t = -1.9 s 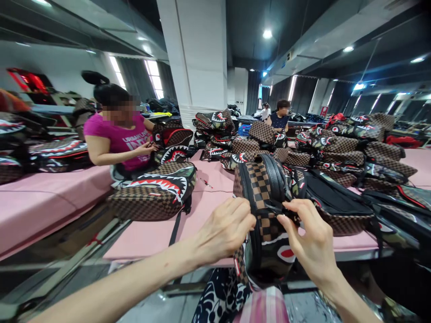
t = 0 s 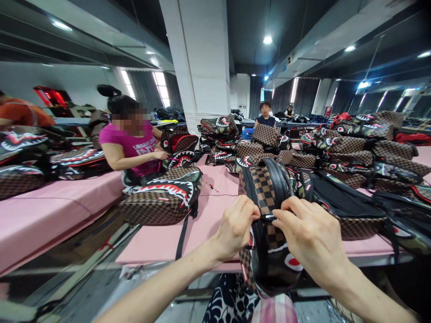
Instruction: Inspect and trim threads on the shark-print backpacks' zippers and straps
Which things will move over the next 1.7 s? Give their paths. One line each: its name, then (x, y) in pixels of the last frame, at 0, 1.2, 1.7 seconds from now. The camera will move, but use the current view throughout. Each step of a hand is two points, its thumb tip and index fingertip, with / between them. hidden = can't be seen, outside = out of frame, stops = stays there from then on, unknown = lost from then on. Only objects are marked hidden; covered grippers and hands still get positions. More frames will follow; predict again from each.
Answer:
checkered shark-print backpack: (271, 226) (262, 236) (281, 222)
small black thread snips: (271, 217) (349, 230) (317, 250)
left hand: (253, 213)/(258, 223) (276, 146)/(279, 163) (270, 160)/(251, 167)
right hand: (278, 215)/(274, 217) (326, 217)/(317, 209) (303, 236)/(302, 217)

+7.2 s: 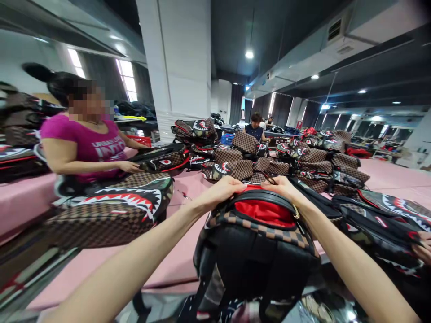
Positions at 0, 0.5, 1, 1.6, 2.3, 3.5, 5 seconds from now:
checkered shark-print backpack: (255, 251) (266, 251) (271, 254) (262, 253) (251, 247) (256, 239) (217, 294)
small black thread snips: (271, 180) (284, 184) (284, 187) (275, 184) (307, 235) (299, 234) (247, 261)
left hand: (253, 186)/(238, 195) (285, 230)/(283, 227) (283, 254)/(265, 243) (263, 221)/(245, 225) (263, 201)/(244, 210) unknown
right hand: (262, 187)/(265, 193) (269, 189)/(277, 199) (271, 189)/(279, 198) (264, 187)/(269, 195) (288, 238)/(289, 243) (275, 231)/(274, 224) (236, 270)/(248, 275)

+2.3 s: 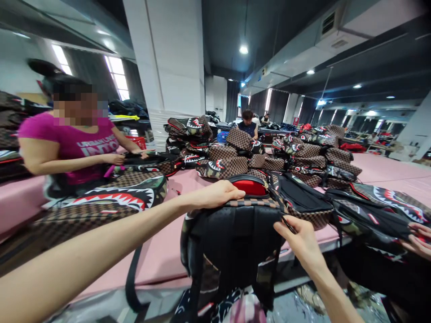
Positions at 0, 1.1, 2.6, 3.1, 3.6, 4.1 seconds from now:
checkered shark-print backpack: (234, 238) (243, 231) (207, 286) (206, 285) (210, 283) (209, 286)
small black thread snips: (290, 225) (283, 225) (238, 254) (241, 273) (247, 275) (259, 289)
right hand: (271, 228)/(273, 233) (261, 224)/(261, 216) (226, 263)/(238, 267) (231, 278)/(240, 288) (237, 280)/(241, 286) (255, 290)/(256, 286)

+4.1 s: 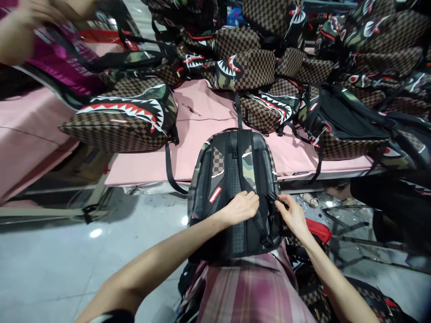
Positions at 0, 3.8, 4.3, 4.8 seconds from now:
checkered shark-print backpack: (234, 193) (245, 169) (246, 175) (247, 181)
small black thread snips: (280, 201) (288, 144) (297, 166) (305, 165)
left hand: (255, 204)/(253, 207) (261, 115)/(256, 122) unknown
right hand: (277, 202)/(277, 198) (280, 143)/(282, 153) (289, 164)/(291, 174) (294, 163)/(292, 171)

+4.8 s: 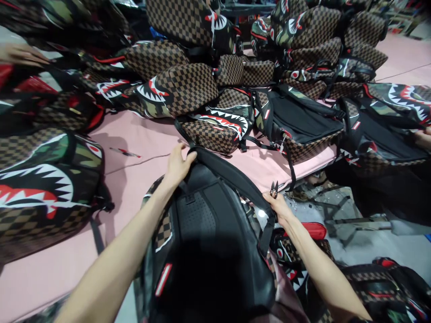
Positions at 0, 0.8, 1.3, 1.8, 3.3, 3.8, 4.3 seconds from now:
checkered shark-print backpack: (210, 244) (198, 231) (168, 247) (157, 269) outside outside outside
small black thread snips: (274, 190) (243, 192) (216, 193) (159, 212) hidden outside (185, 266)
left hand: (195, 155)/(188, 144) (108, 177)/(116, 178) (105, 181)/(112, 181) (106, 197)/(119, 197) outside unknown

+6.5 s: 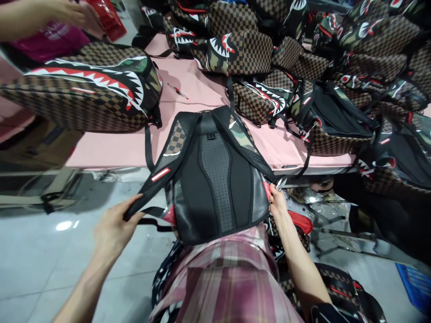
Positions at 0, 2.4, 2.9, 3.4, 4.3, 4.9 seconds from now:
checkered shark-print backpack: (215, 175) (219, 178) (217, 175) (222, 168) (218, 174) (236, 172)
small black thread snips: hidden (281, 186) (279, 182) (254, 181) (235, 193) (276, 223)
left hand: (149, 209)/(148, 198) (177, 212)/(176, 201) (182, 211)/(178, 201) unknown

